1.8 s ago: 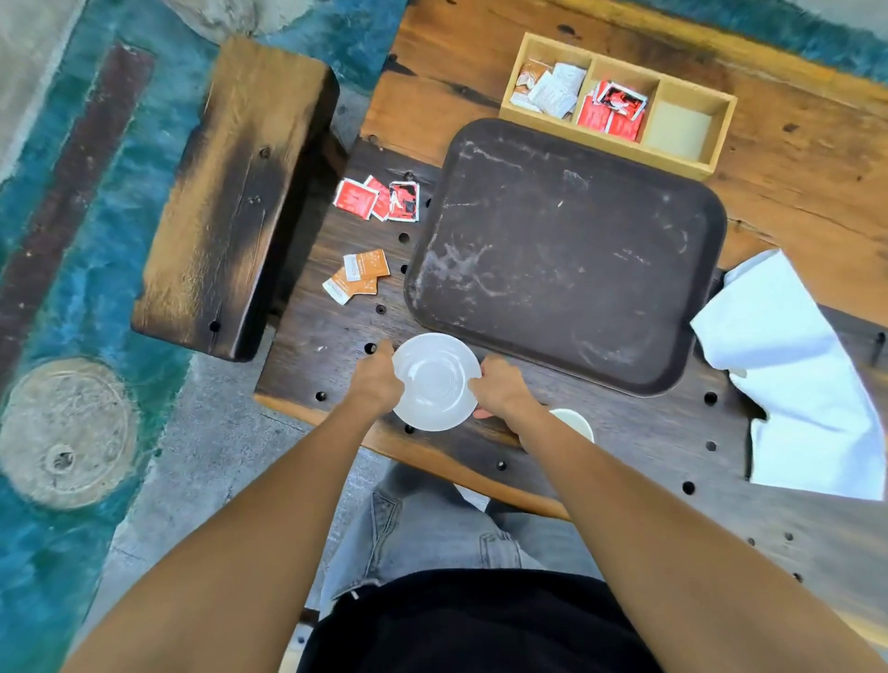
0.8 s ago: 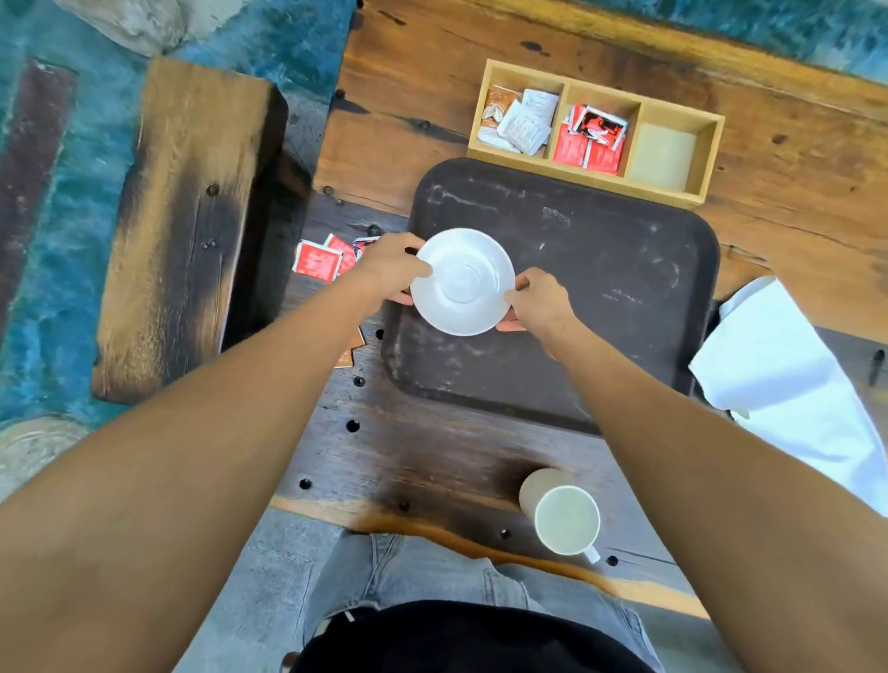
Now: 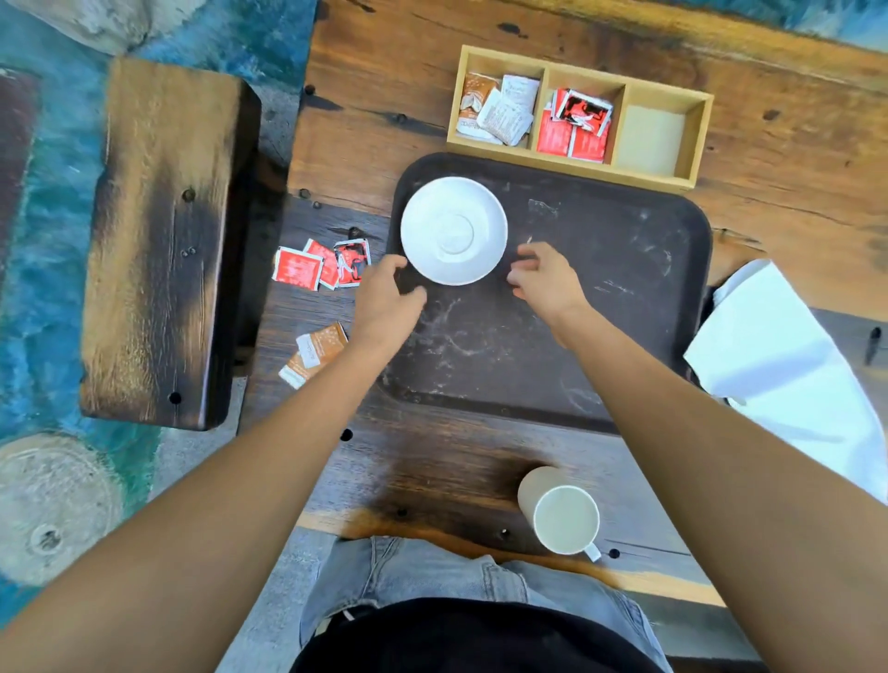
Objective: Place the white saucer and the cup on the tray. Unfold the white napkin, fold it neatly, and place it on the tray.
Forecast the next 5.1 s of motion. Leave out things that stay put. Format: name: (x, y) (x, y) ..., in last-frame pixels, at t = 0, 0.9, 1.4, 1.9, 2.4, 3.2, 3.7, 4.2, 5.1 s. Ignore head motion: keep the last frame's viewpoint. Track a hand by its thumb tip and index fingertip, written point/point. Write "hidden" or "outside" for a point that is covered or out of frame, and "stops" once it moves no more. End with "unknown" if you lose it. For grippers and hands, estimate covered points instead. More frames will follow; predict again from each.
white cup: (561, 512) (558, 509) (504, 368) (451, 217) (461, 215) stops
white cloth napkin: (788, 368) (788, 368) (788, 368) (788, 368) (788, 368) (788, 368) (763, 363) (793, 371) (813, 289)
left hand: (421, 292)/(409, 263) (431, 394)/(436, 337) (435, 391)/(434, 331) (433, 389)/(435, 330) (428, 396)/(439, 332) (584, 431)/(587, 392) (663, 432)/(660, 391) (854, 407)/outside (708, 284)/(755, 278)
right hand: (517, 277)/(518, 255) (588, 528)/(584, 503) (539, 388)/(532, 381) (473, 239)/(479, 233) (483, 238)/(488, 242) (726, 430)/(733, 400) (761, 410)/(748, 378) outside outside

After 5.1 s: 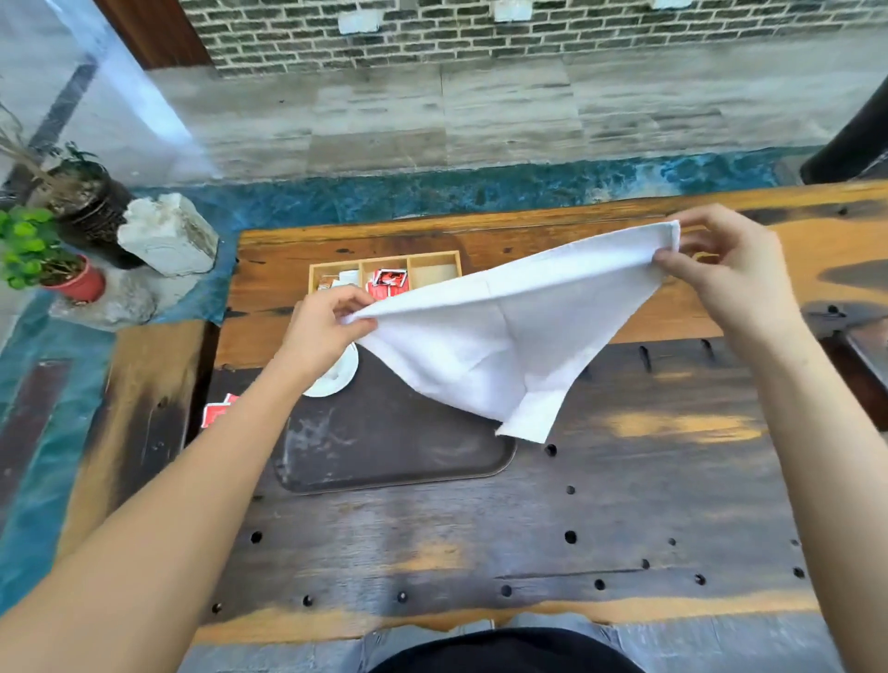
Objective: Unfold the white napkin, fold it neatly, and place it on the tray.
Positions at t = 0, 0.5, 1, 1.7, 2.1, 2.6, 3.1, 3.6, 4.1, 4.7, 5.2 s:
white cloth napkin: (511, 326) (495, 290) (490, 337) (457, 326) (464, 356) (461, 366) (463, 359) (469, 371) (465, 414) (459, 422) (462, 406)
left hand: (372, 327)/(377, 316) (324, 272)/(322, 264) (292, 290)/(307, 284) (352, 258)/(357, 264) (375, 372)/(368, 359) (394, 382)/(397, 380) (400, 375)/(400, 376) (393, 404)/(395, 401) (369, 447)/(365, 449) (427, 445)/(427, 451) (436, 425)/(433, 424)
right hand: (656, 256)/(665, 229) (692, 209)/(676, 218) (680, 256)/(685, 255) (567, 253)/(563, 260) (560, 376)/(571, 370) (539, 396)/(540, 401) (539, 382)/(540, 385) (560, 395)/(563, 394) (562, 451)/(565, 450) (467, 362)/(465, 349) (483, 355)/(487, 351)

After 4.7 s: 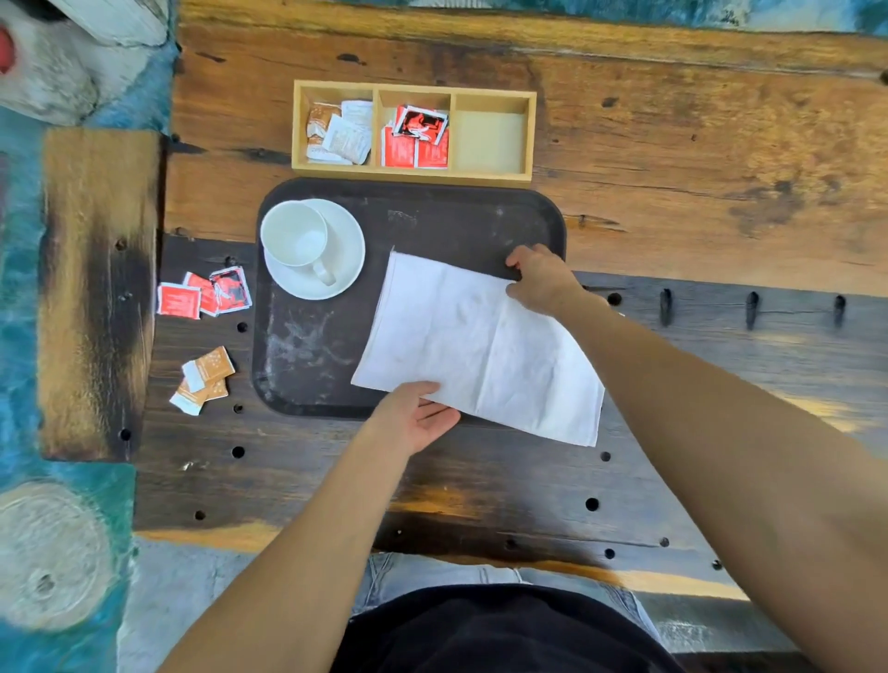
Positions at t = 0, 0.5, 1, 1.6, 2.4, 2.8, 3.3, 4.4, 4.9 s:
white cloth napkin: (486, 347) (495, 330) (499, 318) (473, 363) (465, 328) (465, 325) (483, 329) (450, 327) (451, 329)
left hand: (447, 391)/(445, 393) (461, 370)/(457, 364) (422, 368)/(419, 316) (378, 314)/(388, 317) (413, 431)/(420, 415) (401, 371)/(394, 364) (415, 379)/(413, 372) (359, 344)/(344, 339) (374, 352)/(363, 332)
right hand: (515, 284)/(514, 261) (542, 281)/(549, 278) (580, 316)/(570, 286) (557, 314)/(565, 320) (544, 392)/(534, 378) (529, 309)/(536, 294) (561, 313)/(552, 323) (516, 388)/(513, 396) (449, 270)/(404, 250)

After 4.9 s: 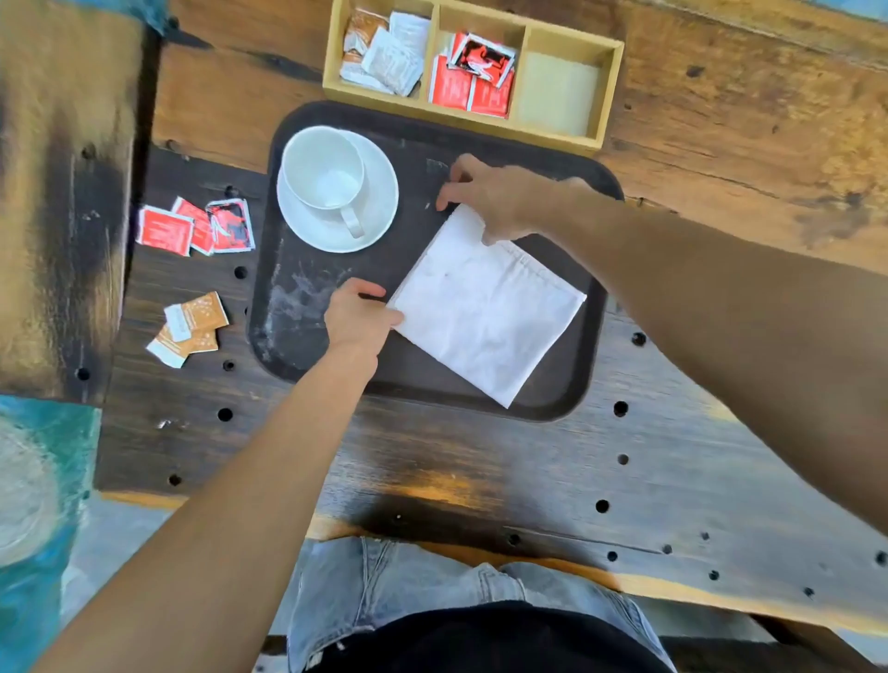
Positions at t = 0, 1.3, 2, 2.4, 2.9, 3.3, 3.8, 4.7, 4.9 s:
white cloth napkin: (486, 305) (507, 334) (517, 340) (509, 331) (510, 331) (510, 327) (516, 316) (495, 351) (496, 356)
left hand: (395, 320)/(384, 295) (419, 340)/(432, 334) (468, 413)/(483, 402) (468, 402)/(474, 396) (481, 409)/(486, 402) (493, 399)/(507, 383) (493, 313)/(504, 309) (473, 375)/(456, 367) (468, 381)/(461, 358)
right hand: (493, 237)/(444, 206) (553, 242)/(549, 244) (622, 339)/(587, 321) (586, 331)/(569, 323) (587, 317)/(568, 307) (560, 295)/(559, 282) (552, 277)/(541, 264) (539, 354)/(547, 343) (530, 366)/(532, 360)

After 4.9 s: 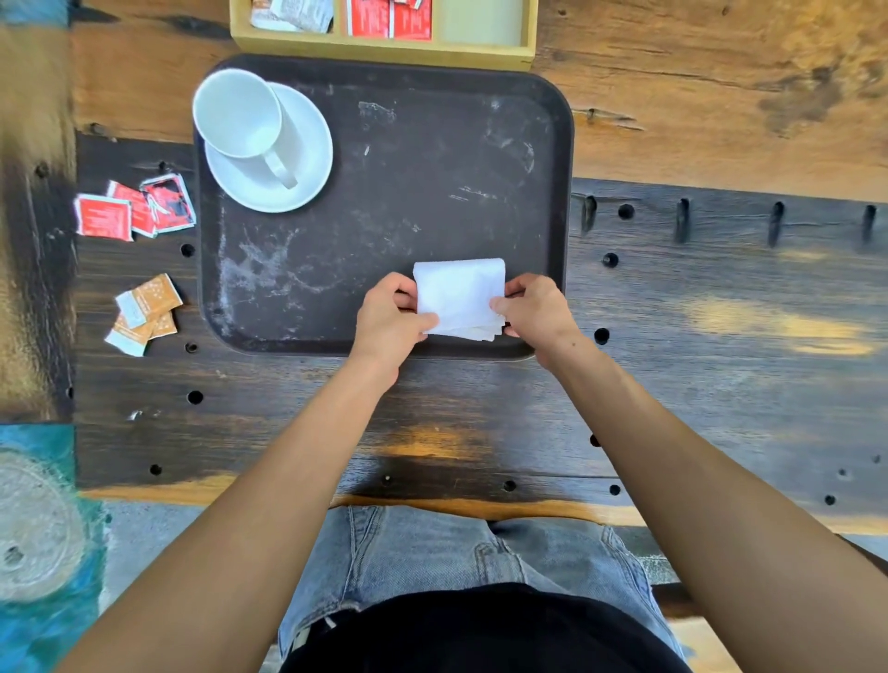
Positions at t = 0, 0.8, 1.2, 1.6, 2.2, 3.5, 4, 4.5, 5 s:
white cloth napkin: (459, 297) (489, 161) (478, 151) (482, 157) (480, 146) (486, 191) (491, 188) (480, 200) (474, 217)
left hand: (433, 325)/(422, 303) (458, 136)/(448, 119) (466, 171)/(434, 156) (461, 156)/(447, 175) (445, 178)/(456, 175) (458, 168)/(472, 153) (478, 151)/(467, 148) (464, 162)/(480, 164) (446, 186)/(440, 169)
right hand: (497, 303)/(500, 299) (483, 207)/(493, 208) (506, 209)/(509, 225) (512, 191)/(518, 198) (480, 201)/(485, 167) (531, 177)/(532, 179) (499, 236)/(515, 236) (510, 204)/(517, 216) (504, 239)/(519, 237)

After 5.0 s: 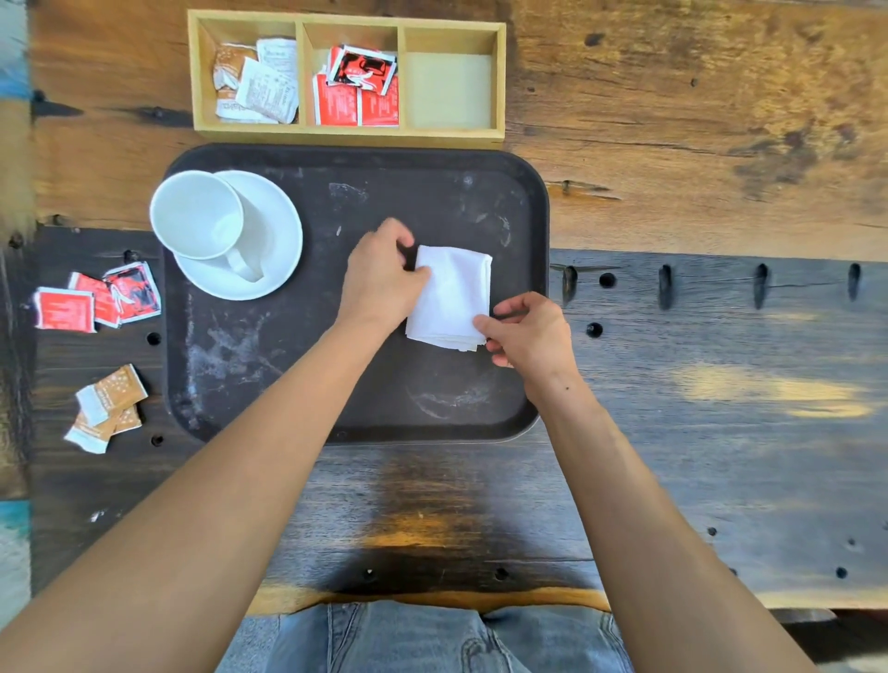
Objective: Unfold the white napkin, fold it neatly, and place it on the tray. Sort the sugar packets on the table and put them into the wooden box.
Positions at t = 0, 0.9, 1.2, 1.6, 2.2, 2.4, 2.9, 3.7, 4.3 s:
white cloth napkin: (450, 297) (450, 279) (460, 225) (457, 230) (461, 231) (461, 235) stops
orange sugar packets: (107, 408) (107, 408) (107, 408) (107, 408) (107, 408) (107, 408) (107, 408) (113, 404) (152, 399)
left hand: (419, 269)/(412, 250) (421, 318)/(414, 310) (429, 263)/(420, 253) (425, 272)/(420, 261) (421, 261)/(415, 261) (422, 262)/(415, 266) (383, 346)/(377, 335) (111, 444)/(111, 440) (81, 420)/(80, 399)
right hand: (482, 320)/(497, 315) (482, 310)/(491, 298) (499, 252)/(501, 253) (487, 183)/(491, 191) (491, 234)/(502, 243) (496, 240)/(507, 252) (488, 308)/(482, 293) (283, 415)/(270, 391) (89, 292)/(85, 269)

